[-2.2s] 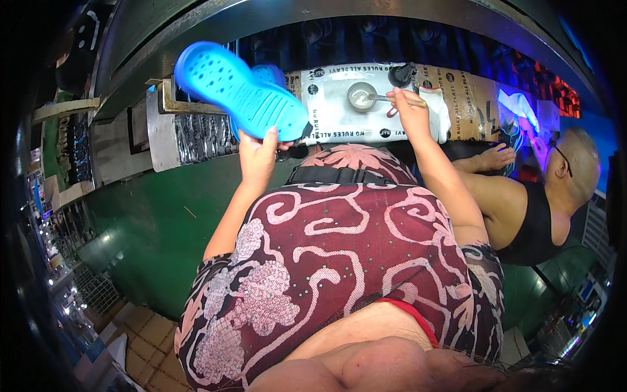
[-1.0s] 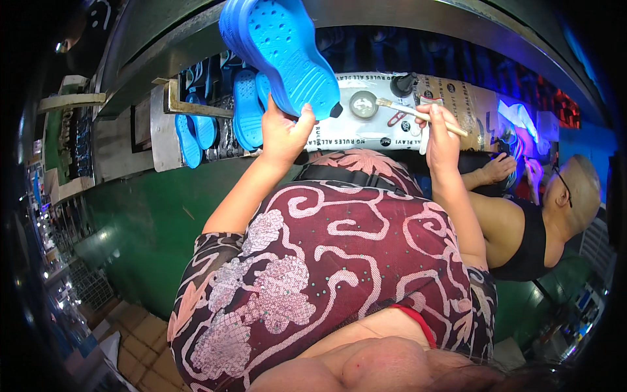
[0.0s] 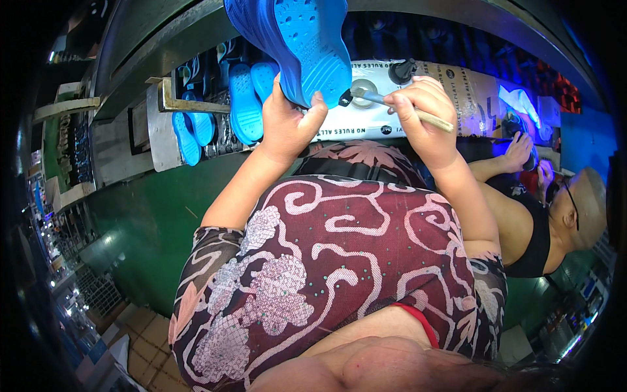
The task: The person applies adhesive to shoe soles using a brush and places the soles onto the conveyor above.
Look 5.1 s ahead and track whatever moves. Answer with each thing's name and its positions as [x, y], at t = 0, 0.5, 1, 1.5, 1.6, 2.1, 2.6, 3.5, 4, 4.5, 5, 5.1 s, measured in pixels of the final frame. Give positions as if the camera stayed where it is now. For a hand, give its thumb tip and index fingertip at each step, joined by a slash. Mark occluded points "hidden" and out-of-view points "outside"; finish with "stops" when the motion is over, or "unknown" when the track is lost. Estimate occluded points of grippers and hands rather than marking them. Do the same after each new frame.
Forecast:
wooden-handled glue brush: [404, 109] [402, 111] [396, 109] [440, 114] [456, 123] [456, 144] [426, 117] [422, 115] [394, 111] [391, 108] [374, 112] [381, 115]
blue shoe sole: [304, 49] [298, 49] [307, 49] [279, 17] outside hidden hidden hidden hidden hidden hidden hidden
blue shoe sole: [264, 82] [264, 82] hidden hidden hidden hidden [261, 101] [254, 106] [278, 42] [289, 41] [279, 45] [281, 49]
left hand: [321, 98]/[301, 64] [320, 95]/[298, 63] [323, 94]/[311, 72] [323, 77]/[302, 47] [328, 71]/[305, 32] outside [254, 113]/[248, 103] [261, 131]/[265, 122] [312, 99]/[297, 77] [316, 100]/[302, 76] [312, 101]/[300, 79] [318, 103]/[308, 80]
right hand: [394, 98]/[396, 103] [395, 102]/[396, 106] [387, 102]/[392, 106] [440, 97]/[434, 106] [453, 105]/[444, 112] [465, 133]/[449, 135] [430, 104]/[417, 110] [430, 100]/[414, 109] [389, 97]/[386, 108] [381, 97]/[384, 106] [359, 108]/[366, 111] [365, 110]/[373, 112]

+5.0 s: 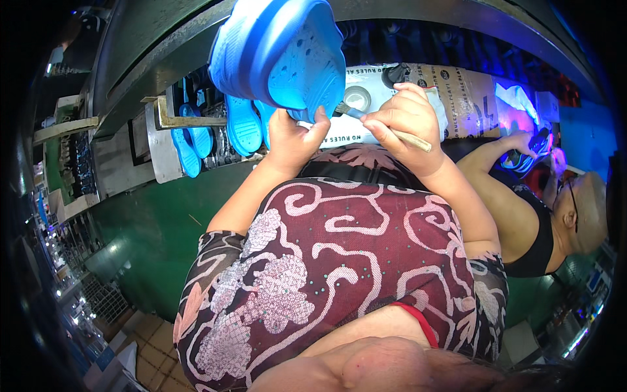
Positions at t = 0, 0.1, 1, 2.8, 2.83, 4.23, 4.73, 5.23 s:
wooden-handled glue brush: [384, 125] [391, 128] [425, 128] [415, 127] [417, 128] [393, 137] stops
blue shoe sole: [286, 59] [288, 62] [265, 54] hidden hidden hidden hidden hidden
blue shoe sole: [243, 121] [243, 121] [243, 121] [243, 121] [227, 130] [308, 93] [315, 82] [313, 83]
left hand: [320, 112]/[308, 92] [326, 114]/[316, 91] [321, 100]/[315, 80] [245, 133]/[238, 129] [245, 133]/[238, 129] [316, 124]/[312, 109] [321, 124]/[316, 107] [327, 124]/[325, 115]
right hand: [370, 122]/[376, 124] [375, 124]/[383, 125] [421, 116]/[418, 123] [418, 113]/[408, 122] [418, 113]/[408, 122] [383, 129]/[383, 133] [386, 126]/[387, 130] [380, 134]/[387, 135]

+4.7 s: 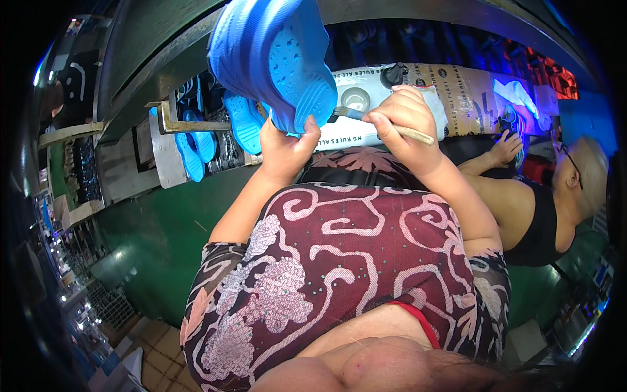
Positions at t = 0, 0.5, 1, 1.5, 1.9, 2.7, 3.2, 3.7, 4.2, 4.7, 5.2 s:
wooden-handled glue brush: [384, 124] [386, 126] [403, 136] [443, 136] [438, 143] [376, 106] [368, 103] [379, 102] [375, 110] [369, 111] [358, 118]
blue shoe sole: [279, 64] [287, 70] [325, 85] [349, 17] hidden hidden hidden hidden hidden hidden hidden
blue shoe sole: [281, 116] [281, 116] [281, 116] [281, 116] [278, 117] [274, 119] [263, 121] [226, 103] [277, 52] [266, 56] [270, 64]
left hand: [313, 120]/[306, 103] [319, 120]/[315, 110] [323, 113]/[314, 89] [335, 95]/[339, 67] outside [268, 137]/[260, 129] [257, 142]/[263, 139] [265, 131]/[255, 120] [304, 103]/[291, 83] [300, 105]/[286, 85] [300, 107]/[289, 85]
right hand: [375, 117]/[377, 122] [370, 125]/[377, 126] [370, 119]/[375, 123] [439, 121]/[431, 127] [441, 130]/[431, 135] [377, 100]/[375, 105] [358, 103]/[361, 102] [379, 94]/[375, 100] [369, 102]/[368, 105] [358, 101]/[362, 106] [346, 115]/[354, 115]

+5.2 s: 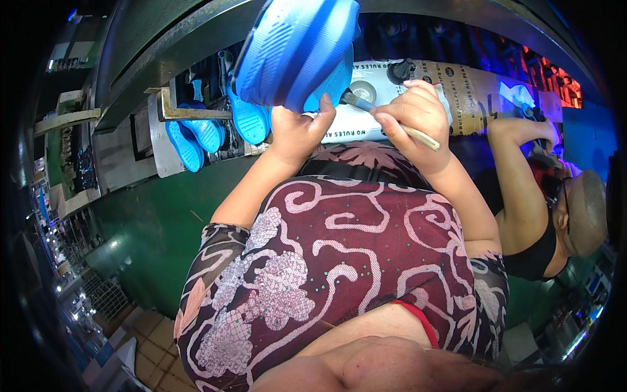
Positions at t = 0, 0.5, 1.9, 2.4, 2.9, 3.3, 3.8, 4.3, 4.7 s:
wooden-handled glue brush: [392, 120] [430, 140] [450, 133] [424, 119] [418, 116] [407, 118] [400, 116] [399, 115] [394, 120]
blue shoe sole: [299, 54] [339, 93] hidden hidden hidden hidden hidden hidden hidden
blue shoe sole: [250, 119] [250, 119] [250, 119] [245, 112] [246, 130] [256, 77] [280, 64] [288, 64] [279, 60]
left hand: [328, 101]/[320, 78] [340, 98]/[331, 78] [277, 79]/[272, 67] [239, 122]/[230, 123] [250, 141]/[249, 131] [303, 105]/[284, 82] [307, 102]/[292, 77] stops
right hand: [382, 116]/[387, 117] [385, 117]/[392, 120] [458, 121]/[442, 124] [426, 105]/[413, 113] [423, 102]/[410, 110] [409, 100]/[400, 110] [390, 103]/[390, 112] [384, 106]/[389, 113] [381, 114]/[387, 117]

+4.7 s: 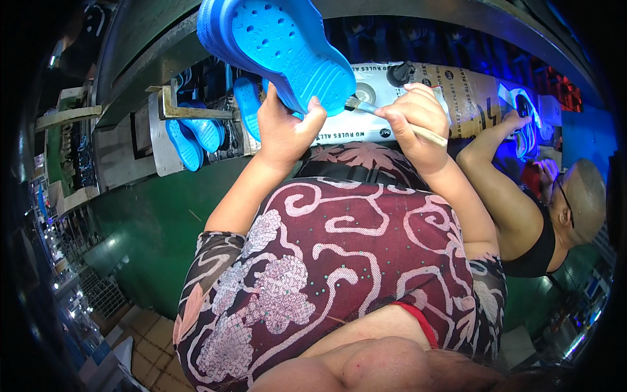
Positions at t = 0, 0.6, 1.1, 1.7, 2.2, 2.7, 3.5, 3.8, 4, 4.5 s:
wooden-handled glue brush: [397, 121] [405, 126] [446, 130] [450, 144] [427, 125] [384, 100] [388, 98] [388, 98] [409, 100] [388, 117]
blue shoe sole: [286, 54] [277, 59] [272, 18] hidden hidden hidden hidden hidden hidden hidden
blue shoe sole: [280, 108] [280, 108] [280, 108] [280, 108] [280, 108] [275, 110] [244, 123] [246, 95] [255, 66] [292, 50]
left hand: [315, 102]/[296, 72] [313, 104]/[295, 76] [316, 86]/[301, 57] outside [269, 115]/[259, 104] [271, 125]/[268, 124] [277, 153]/[267, 138] [285, 129]/[272, 113] [294, 109]/[276, 92] [321, 101]/[304, 77]
right hand: [384, 114]/[390, 118] [397, 116]/[397, 122] [444, 116]/[436, 121] [461, 135]/[446, 137] [432, 111]/[421, 119] [374, 96]/[376, 97] [379, 95]/[381, 95] [380, 94]/[382, 95] [410, 88]/[400, 92] [382, 110]/[382, 113]

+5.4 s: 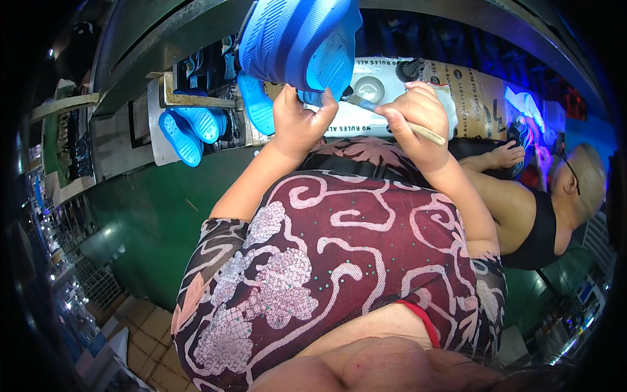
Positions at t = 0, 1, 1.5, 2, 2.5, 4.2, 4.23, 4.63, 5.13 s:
wooden-handled glue brush: [395, 118] [428, 119] [447, 136] [439, 131] [426, 121] [387, 124] [386, 125] [386, 126] [403, 122]
blue shoe sole: [304, 47] [266, 37] outside hidden hidden hidden hidden hidden hidden
blue shoe sole: [256, 105] [256, 105] [254, 100] [254, 99] [251, 97] [285, 61] [285, 61] [280, 66] [265, 63]
left hand: [329, 94]/[316, 72] [324, 83]/[308, 51] outside [259, 95]/[251, 91] [252, 114]/[254, 113] [319, 109]/[302, 90] [319, 108]/[302, 91] [320, 104]/[300, 87] [316, 101]/[297, 82]
right hand: [383, 112]/[387, 113] [424, 105]/[417, 112] [455, 123]/[438, 128] [446, 119]/[431, 124] [430, 108]/[417, 114] [378, 119]/[378, 121] [378, 122]/[381, 123] [377, 123]/[378, 125] [395, 112]/[393, 118]

